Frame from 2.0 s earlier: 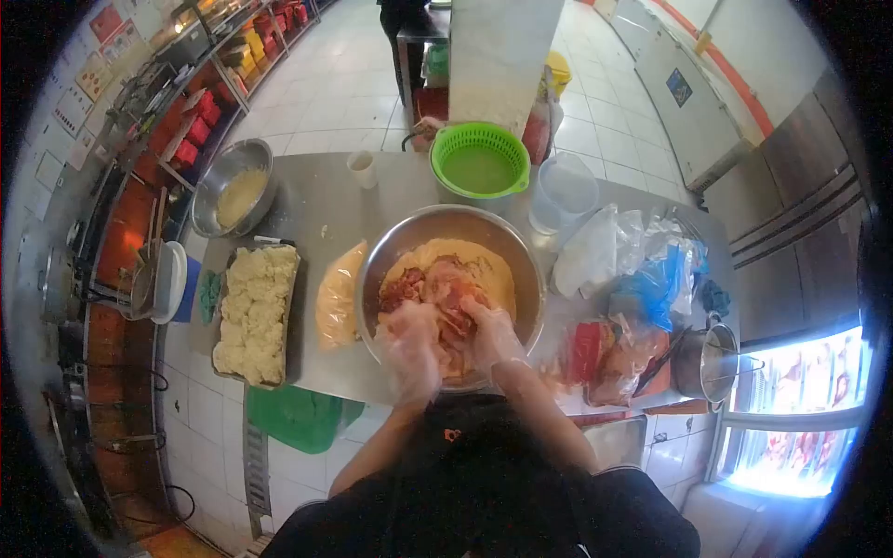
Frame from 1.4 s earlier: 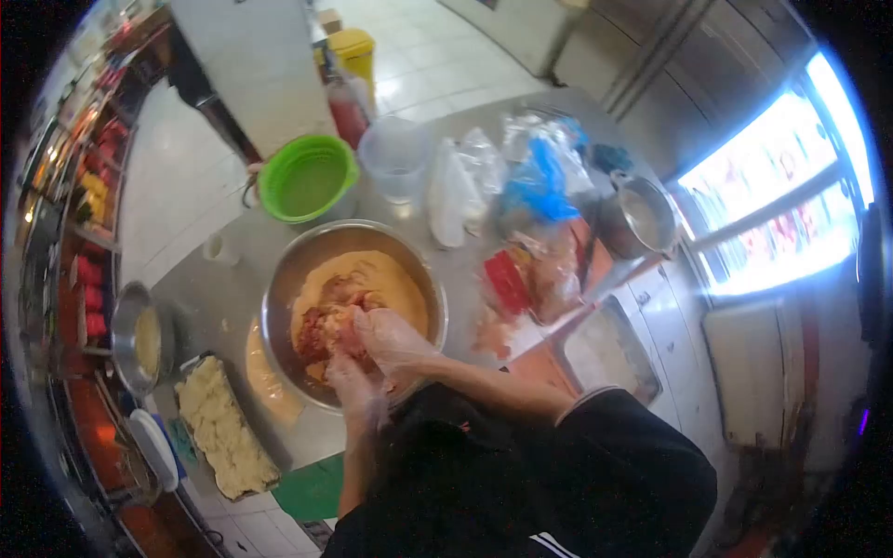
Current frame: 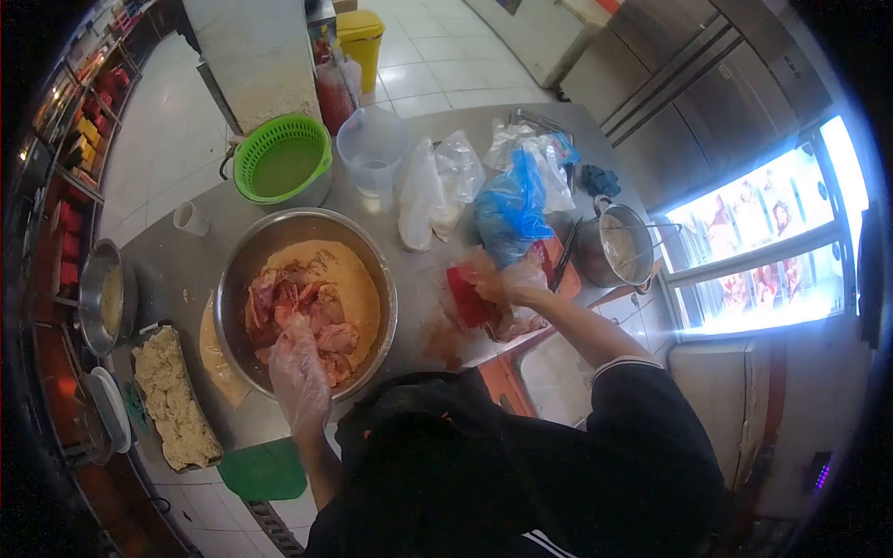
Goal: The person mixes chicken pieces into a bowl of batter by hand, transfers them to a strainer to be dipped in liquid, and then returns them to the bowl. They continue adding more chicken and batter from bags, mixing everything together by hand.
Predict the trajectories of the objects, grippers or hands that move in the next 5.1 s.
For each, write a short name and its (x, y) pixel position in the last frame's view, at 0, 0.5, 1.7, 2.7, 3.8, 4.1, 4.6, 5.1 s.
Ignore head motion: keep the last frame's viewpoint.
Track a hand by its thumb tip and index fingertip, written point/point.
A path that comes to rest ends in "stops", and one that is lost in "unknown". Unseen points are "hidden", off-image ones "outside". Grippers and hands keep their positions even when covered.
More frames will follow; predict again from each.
raw chicken piece: (483, 276) (530, 266) (325, 356) (318, 355) hidden hidden hidden hidden
raw chicken piece: hidden hidden hidden hidden hidden (517, 287) (535, 272) (351, 353)
left hand: (307, 338)/(302, 333) (344, 329)/(336, 328) (298, 340)/(303, 322) (306, 342)/(310, 344) (291, 332)/(294, 339) (316, 317)/(329, 322) (415, 304)/(416, 305) (318, 331)/(323, 317)
right hand: (503, 284)/(512, 281) (539, 272)/(544, 261) (307, 308)/(323, 340) (293, 322)/(297, 338) (505, 272)/(513, 273) (523, 274)/(531, 275) (554, 266)/(545, 259) (327, 320)/(346, 342)

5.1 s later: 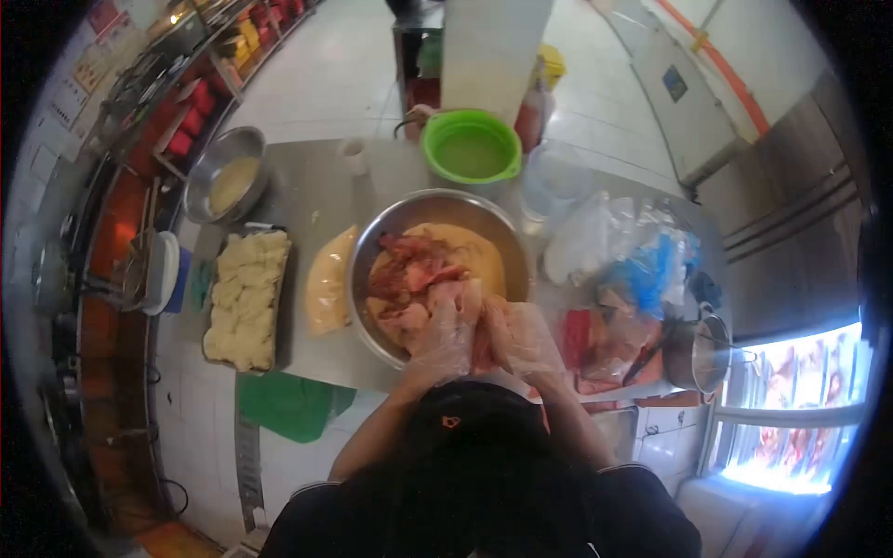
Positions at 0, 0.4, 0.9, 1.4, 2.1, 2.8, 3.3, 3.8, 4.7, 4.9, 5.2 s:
raw chicken piece: (483, 339) (439, 356) (425, 338) (460, 347) (460, 347) hidden hidden hidden hidden hidden hidden
left hand: (480, 305)/(479, 296) (423, 315)/(432, 311) (423, 298)/(429, 308) (458, 278)/(440, 254) (378, 271)/(404, 233) (433, 283)/(450, 245) (439, 291)/(450, 258) (443, 285)/(455, 266) (624, 384)/(631, 367) (619, 378)/(623, 368) (603, 373)/(599, 368)
right hand: (490, 300)/(488, 327) (455, 323)/(449, 333) (441, 315)/(436, 317) (493, 322)/(492, 318) (639, 305)/(640, 296) (610, 355)/(605, 341) (608, 365)/(603, 347) (611, 358)/(608, 339) (639, 354)/(644, 352) (646, 367)/(651, 364) (661, 355)/(662, 353)

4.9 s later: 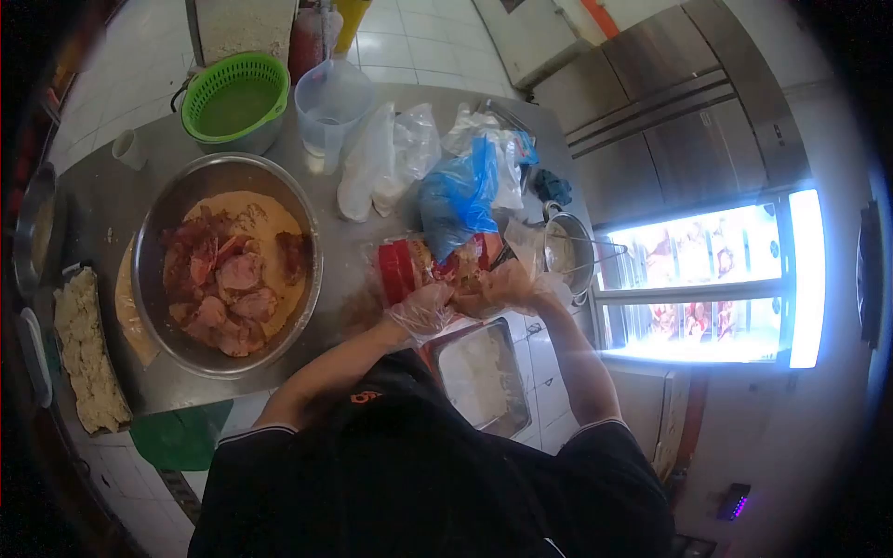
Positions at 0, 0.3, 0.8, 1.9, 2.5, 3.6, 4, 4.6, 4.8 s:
large steel mixing bowl: (227, 265) (227, 265) (227, 265) (227, 265) (227, 265) (241, 291) (230, 283) (222, 285) (217, 283)
heap of raw chicken pieces: (220, 282) (220, 282) (220, 282) (220, 282) (220, 282) (244, 304) (231, 304) (240, 307) (234, 300)
raw chicken piece: (472, 297) (457, 295) (471, 271) (340, 262) (218, 327) hidden hidden hidden hidden
left hand: (459, 309)/(461, 296) (440, 306)/(435, 300) (451, 275)/(439, 261) (315, 248)/(331, 248) (189, 318)/(211, 311) (189, 239)/(188, 263) (192, 281)/(190, 266) (202, 271)/(212, 288) (203, 269)/(221, 274)
right hand: (492, 286)/(498, 281) (502, 275)/(504, 271) (503, 261)/(506, 262) (365, 253)/(360, 260) (235, 310)/(242, 308) (232, 242)/(247, 244) (206, 270)/(219, 262) (256, 268)/(239, 284) (238, 264)/(234, 270)

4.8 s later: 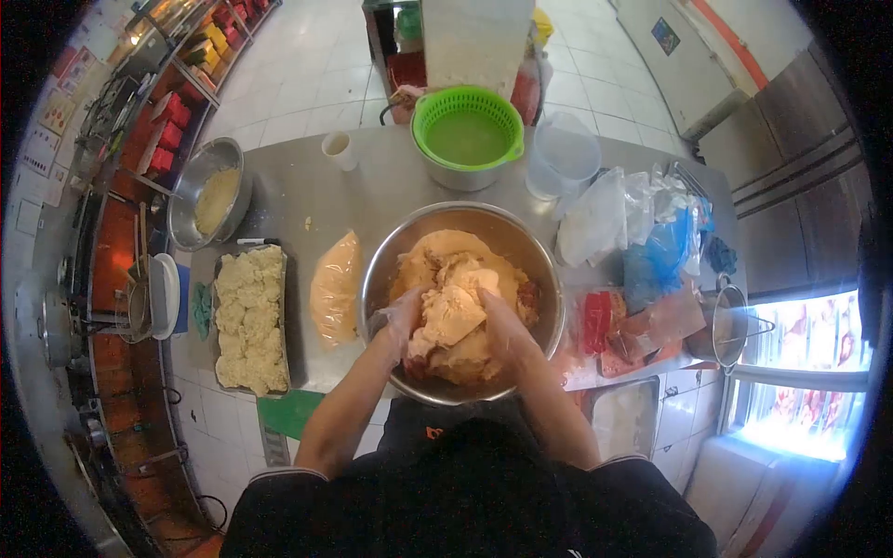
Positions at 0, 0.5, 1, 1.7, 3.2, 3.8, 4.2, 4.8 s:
large steel mixing bowl: (462, 303) (460, 301) (450, 289) stops
heap of raw chicken pieces: (455, 317) (460, 306) (451, 307) (456, 309) (449, 309) (449, 294) (437, 289) (446, 301)
left hand: (432, 283)/(445, 290) (424, 249)/(417, 267) (409, 307)/(419, 314) (421, 289)/(426, 296) (419, 286)/(443, 291) (403, 221)/(402, 246) (408, 283)/(409, 285) (432, 300)/(439, 304)
right hand: (478, 288)/(464, 291) (456, 235)/(455, 234) (465, 298)/(478, 280) (489, 305)/(488, 299) (458, 292)/(456, 287) (432, 227)/(441, 237) (452, 296)/(442, 271) (462, 292)/(446, 300)

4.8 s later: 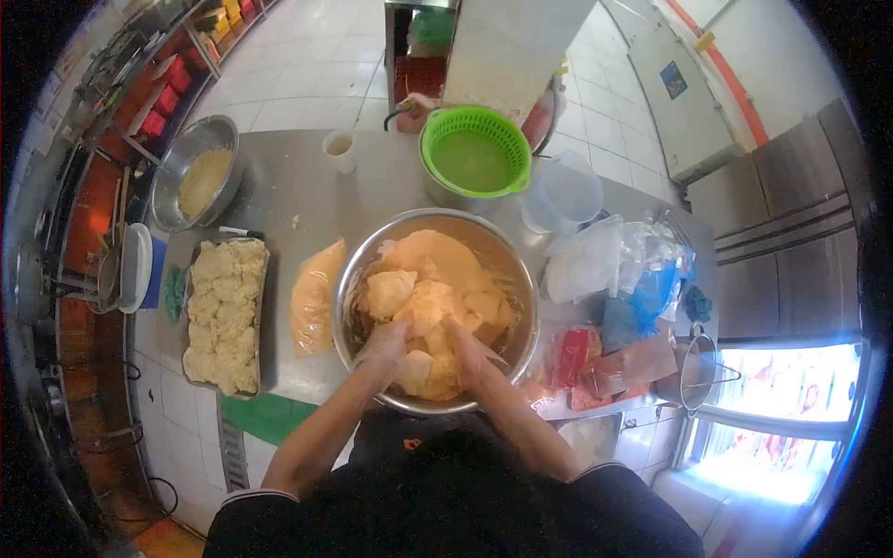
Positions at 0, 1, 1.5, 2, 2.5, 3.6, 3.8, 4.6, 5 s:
left hand: (420, 324)/(424, 327) (404, 271)/(405, 270) (419, 302)/(408, 295) (416, 315)/(407, 316) (391, 310)/(379, 320) (405, 320)/(391, 313) (409, 317)/(394, 313) (395, 272)/(389, 281) (404, 277)/(393, 280)
right hand: (449, 318)/(430, 323) (428, 285)/(427, 277) (461, 312)/(468, 310) (566, 237)/(567, 243) (571, 227)/(570, 234) (587, 150)/(592, 146) (595, 153)/(600, 151) (562, 247)/(566, 247) (487, 299)/(496, 292)

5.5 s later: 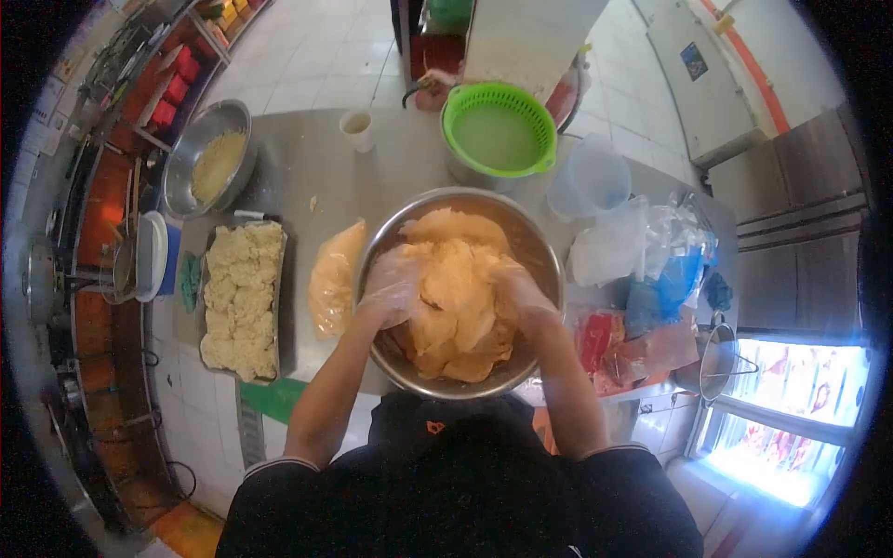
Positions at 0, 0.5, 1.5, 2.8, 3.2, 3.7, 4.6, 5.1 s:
left hand: (429, 280)/(417, 265) (441, 310)/(452, 312) (419, 272)/(415, 277) (424, 241)/(421, 245) (422, 308)/(416, 299) (435, 278)/(447, 286) (452, 255)/(444, 261) (421, 304)/(414, 298)
right hand: (489, 277)/(481, 265) (470, 311)/(461, 307) (447, 266)/(447, 257) (441, 243)/(443, 232) (479, 328)/(484, 286) (482, 285)/(471, 291) (470, 268)/(462, 262) (468, 317)/(471, 304)

